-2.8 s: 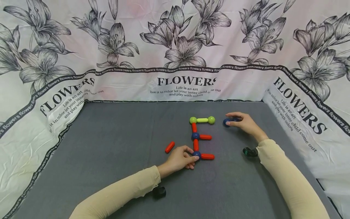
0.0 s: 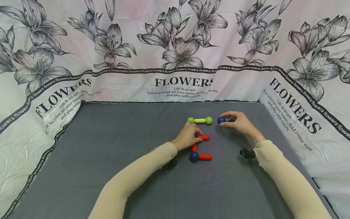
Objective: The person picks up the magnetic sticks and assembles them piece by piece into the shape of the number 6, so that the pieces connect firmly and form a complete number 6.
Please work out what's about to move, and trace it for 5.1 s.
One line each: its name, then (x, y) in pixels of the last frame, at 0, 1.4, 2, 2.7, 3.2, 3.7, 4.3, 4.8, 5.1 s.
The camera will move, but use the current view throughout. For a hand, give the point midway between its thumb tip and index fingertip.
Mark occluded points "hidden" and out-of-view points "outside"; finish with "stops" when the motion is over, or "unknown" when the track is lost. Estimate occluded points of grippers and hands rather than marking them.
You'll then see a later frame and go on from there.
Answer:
blue magnetic ball: (221, 121) (213, 137) stops
left hand: (205, 138) (205, 137) (205, 137) (205, 136) (203, 140) (197, 152) (196, 154) stops
right hand: (222, 120) (215, 136) (215, 136) (215, 136) (215, 136) (214, 136) (190, 131) (175, 139) (173, 142)

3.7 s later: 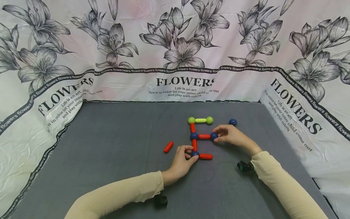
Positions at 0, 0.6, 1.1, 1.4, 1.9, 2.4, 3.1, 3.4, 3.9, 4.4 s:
red magnetic stick: (169, 147) (169, 147) (169, 147) (169, 147) (169, 147) (169, 147) (169, 147) (171, 142) (185, 132) (200, 131)
right hand: (215, 135) (191, 131) (176, 139) (174, 142) (173, 143) (172, 145) (173, 146) (174, 141) (187, 134) (201, 133)

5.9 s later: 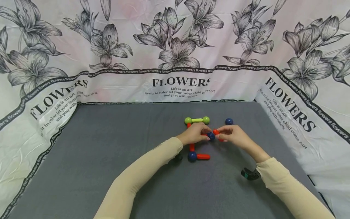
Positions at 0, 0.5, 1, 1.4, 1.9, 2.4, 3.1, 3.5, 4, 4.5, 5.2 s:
red magnetic stick: (217, 132) (215, 143) (213, 146) stops
left hand: (213, 135) (214, 133) (214, 134) (214, 134) (213, 134) (213, 135) (207, 144) (204, 154) stops
right hand: (218, 134) (215, 142) (213, 144) (213, 145) (213, 145) (213, 146) (213, 145) (220, 134) (235, 114) (228, 120) (229, 122)

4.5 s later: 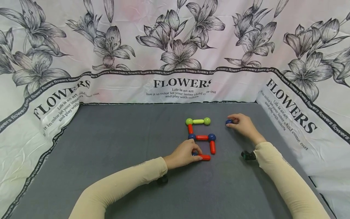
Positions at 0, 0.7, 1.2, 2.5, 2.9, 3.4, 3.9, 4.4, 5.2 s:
blue magnetic ball: (229, 123) (230, 125) (228, 134) (218, 152) (216, 154) (216, 155) stops
left hand: (205, 157) (205, 158) (205, 158) (205, 157) (205, 157) (206, 156) (206, 157) (207, 155) (216, 144)
right hand: (229, 121) (230, 123) (228, 132) (218, 152) (217, 153) (217, 154) (218, 155) stops

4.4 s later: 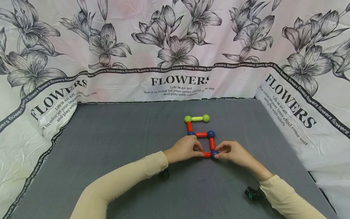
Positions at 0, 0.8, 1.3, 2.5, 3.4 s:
left hand: (206, 153) (215, 141) (215, 145) (215, 143) (193, 118)

